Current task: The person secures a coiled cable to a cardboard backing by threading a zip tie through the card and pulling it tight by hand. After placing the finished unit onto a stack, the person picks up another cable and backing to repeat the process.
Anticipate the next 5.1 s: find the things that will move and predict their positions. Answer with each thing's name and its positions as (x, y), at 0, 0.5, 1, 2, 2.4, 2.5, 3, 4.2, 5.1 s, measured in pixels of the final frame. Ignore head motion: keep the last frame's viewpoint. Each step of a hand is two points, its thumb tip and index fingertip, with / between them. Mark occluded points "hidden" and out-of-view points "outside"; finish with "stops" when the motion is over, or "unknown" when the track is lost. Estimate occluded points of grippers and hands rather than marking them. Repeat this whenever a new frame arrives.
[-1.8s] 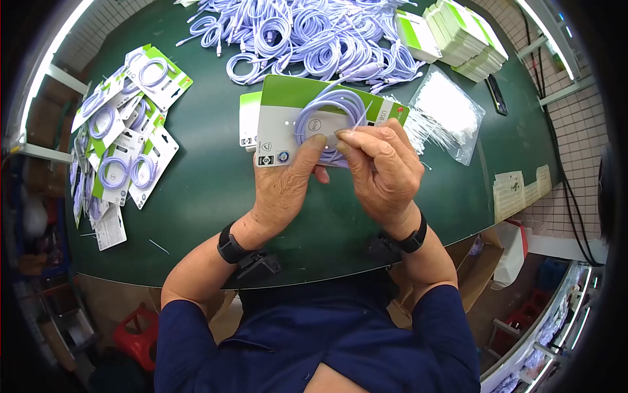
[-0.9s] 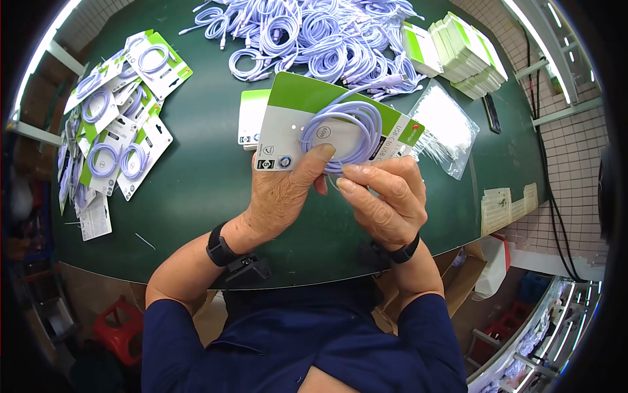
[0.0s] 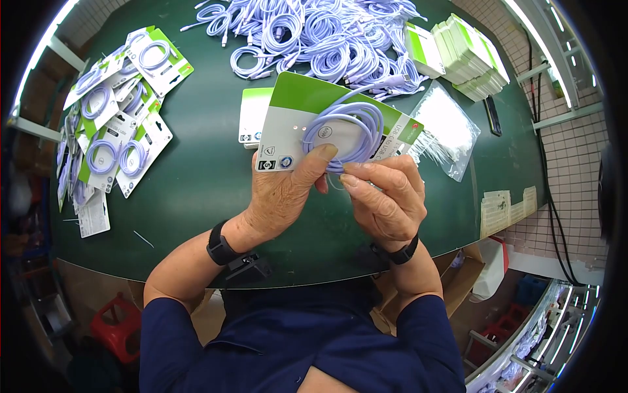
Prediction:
green and white backing card: (334, 129) (336, 131) (341, 131) (362, 155) (361, 165) (358, 160) (358, 161) (341, 236) (343, 239)
coiled lavender cable: (342, 136) (344, 134) (346, 131) (366, 166) (367, 173) (363, 168) (357, 165) (360, 265) (359, 252)
white zip tie: (333, 184) (333, 183) (332, 178) (339, 197) hidden hidden hidden (350, 178) (359, 201)
left hand: (330, 146)/(326, 133) (331, 149)/(329, 140) (330, 151)/(331, 143) (348, 176)/(346, 153) (346, 180)/(343, 149) (345, 176)/(342, 144) (340, 167)/(345, 135) (339, 238)/(356, 218) (348, 239)/(356, 231)
right hand: (344, 178)/(345, 179) (342, 167)/(341, 169) (346, 170)/(343, 164) (372, 154)/(353, 139) (370, 161)/(354, 146) (379, 161)/(365, 143) (368, 146)/(359, 145) (350, 209)/(354, 200) (354, 218)/(354, 218)

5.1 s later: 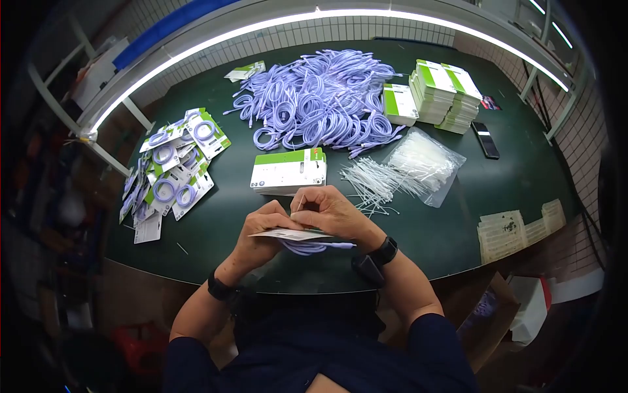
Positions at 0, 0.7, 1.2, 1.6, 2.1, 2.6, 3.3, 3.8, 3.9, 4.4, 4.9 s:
green and white backing card: (292, 235) (275, 177) (273, 201) (287, 214) (284, 210) (285, 208) (285, 207) (296, 207) (296, 207) (293, 206) (297, 211)
coiled lavender cable: (306, 248) (269, 178) (261, 205) (281, 218) (282, 215) (286, 214) (285, 213) (285, 212) (285, 212) (281, 211) (287, 215)
white zip tie: (297, 206) hidden hidden hidden (282, 199) (283, 198) (285, 197) (285, 196) (285, 196) (282, 194) (288, 199)
left hand: (299, 237)/(299, 228) (264, 189)/(266, 176) (257, 201)/(255, 176) (277, 216)/(284, 197) (276, 218)/(277, 204) (275, 215)/(278, 207) (277, 215)/(277, 207) (276, 212)/(276, 206) (275, 211)/(275, 205) (271, 208)/(271, 202) (279, 213)/(278, 208)
right hand: (294, 217)/(296, 218) (307, 171)/(308, 160) (299, 192)/(301, 180) (296, 207)/(289, 191) (294, 211)/(294, 202) (297, 213)/(297, 201) (298, 214)/(295, 203) (319, 197)/(320, 186) (336, 196)/(338, 187) (351, 214)/(353, 210) (355, 186)/(358, 183)

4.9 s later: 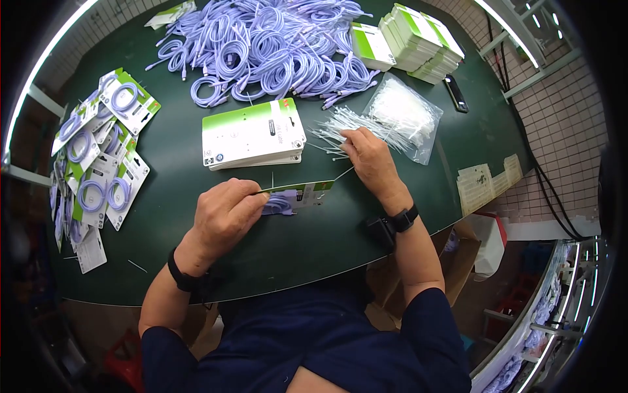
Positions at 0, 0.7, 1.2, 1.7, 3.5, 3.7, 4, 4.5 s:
green and white backing card: (289, 196) (300, 198) (289, 203) (304, 216) stops
coiled lavender cable: (276, 204) (287, 207) (286, 211) (305, 221) stops
white zip tie: (273, 180) (283, 181) (281, 184) (296, 196) (296, 201) (297, 200) (296, 200) (292, 211)
white zip tie: hidden (357, 113) (319, 156) (312, 173) (301, 186) (301, 186) (301, 186) (299, 234)
left hand: (261, 201)/(262, 197) (270, 205)/(271, 201) (267, 213)/(267, 208) (283, 224)/(287, 218) (290, 221)/(286, 221) stops
right hand: (344, 146)/(347, 143) (356, 107)/(355, 107) (322, 118)/(315, 122) (323, 139)/(319, 142) (301, 162)/(300, 164) (302, 162)/(301, 163) (302, 160)/(301, 164) (295, 201)/(295, 199)

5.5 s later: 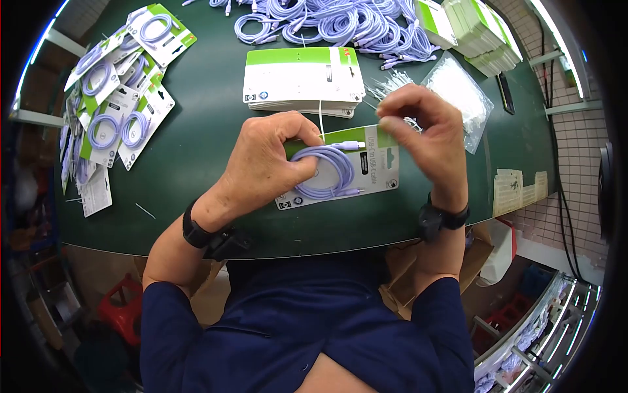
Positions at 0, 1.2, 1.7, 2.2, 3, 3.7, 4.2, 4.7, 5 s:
green and white backing card: (336, 167) (322, 167) (321, 172) (323, 175) (320, 171) (317, 165) (305, 156) stops
coiled lavender cable: (323, 172) (316, 164) (316, 167) (319, 170) (316, 166) (312, 165) (299, 159) stops
white zip tie: (332, 193) (329, 183) (331, 185) (333, 190) (330, 188) (324, 185) (313, 179) stops
white zip tie: (321, 120) (317, 118) (309, 121) (318, 123) (314, 136) (314, 140) (306, 137) stops
left hand: (310, 156)/(315, 145) (304, 148)/(306, 140) (308, 151)/(309, 143) (310, 156)/(313, 148) (307, 152)/(311, 136) (303, 151)/(315, 133) (288, 144)/(304, 128) stops
right hand: (390, 114)/(387, 101) (316, 131)/(314, 118) (313, 120)/(315, 115) (315, 113)/(318, 109) (319, 125)/(307, 115) (322, 163)/(308, 146) (314, 154)/(319, 160) (315, 160)/(313, 160) (311, 154)/(311, 156)

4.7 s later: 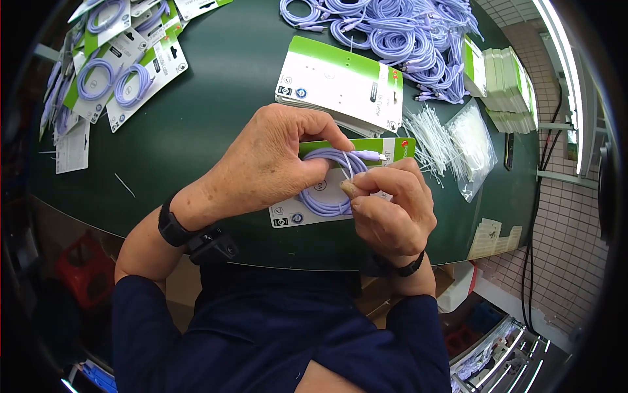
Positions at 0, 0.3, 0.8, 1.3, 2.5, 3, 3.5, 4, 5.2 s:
green and white backing card: (337, 183) (335, 182) (336, 189) (373, 197) (356, 204) (357, 198) (346, 174) (349, 171) (364, 153)
coiled lavender cable: (332, 182) (329, 181) (330, 188) (351, 201) (338, 208) (346, 205) (329, 178) (340, 179) (346, 160)
white zip tie: (341, 208) (340, 208) (349, 219) (360, 231) hidden hidden hidden hidden hidden
white zip tie: (349, 166) (347, 163) (346, 164) (347, 172) (345, 172) (345, 161) (340, 137) (341, 136) hidden
left hand: (321, 164)/(343, 152) (320, 163)/(341, 150) (324, 172)/(344, 160) (326, 177)/(361, 167) (327, 208)/(351, 199) (326, 191)/(350, 184) (325, 165)/(338, 151) (325, 168)/(332, 162) (331, 149)/(335, 137)
right hand: (350, 190)/(357, 197) (346, 181)/(354, 190) (351, 177)/(350, 176) (390, 178)/(370, 147) (362, 170)/(363, 172) (360, 171)/(357, 170) (370, 180)/(378, 164) (367, 175)/(380, 165) (417, 161)/(439, 118)

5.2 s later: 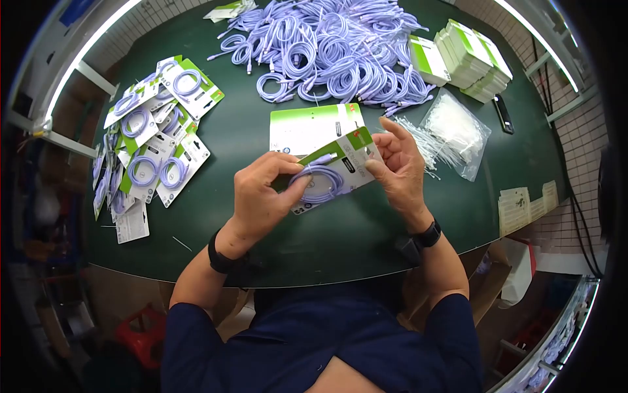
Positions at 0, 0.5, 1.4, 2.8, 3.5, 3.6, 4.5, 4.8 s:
green and white backing card: (326, 174) (348, 121) (354, 138) (355, 138) (372, 129) (366, 129) (343, 166) (343, 166)
coiled lavender cable: (316, 183) (334, 142) (354, 163) (355, 160) (364, 153) (361, 153) (345, 171) (343, 171)
left hand: (305, 179)/(301, 170) (317, 140)/(298, 136) (349, 145)/(353, 133) (351, 146)/(360, 123) (352, 167)/(352, 149) (346, 163)/(349, 148) (337, 160)/(321, 122) (338, 168)/(331, 149)
right hand: (366, 164)/(376, 125) (345, 139)/(338, 126) (359, 152)/(351, 133) (382, 135)/(360, 124) (402, 132)/(382, 118) (395, 132)/(376, 117) (359, 165)/(358, 146) (355, 167)/(354, 151)

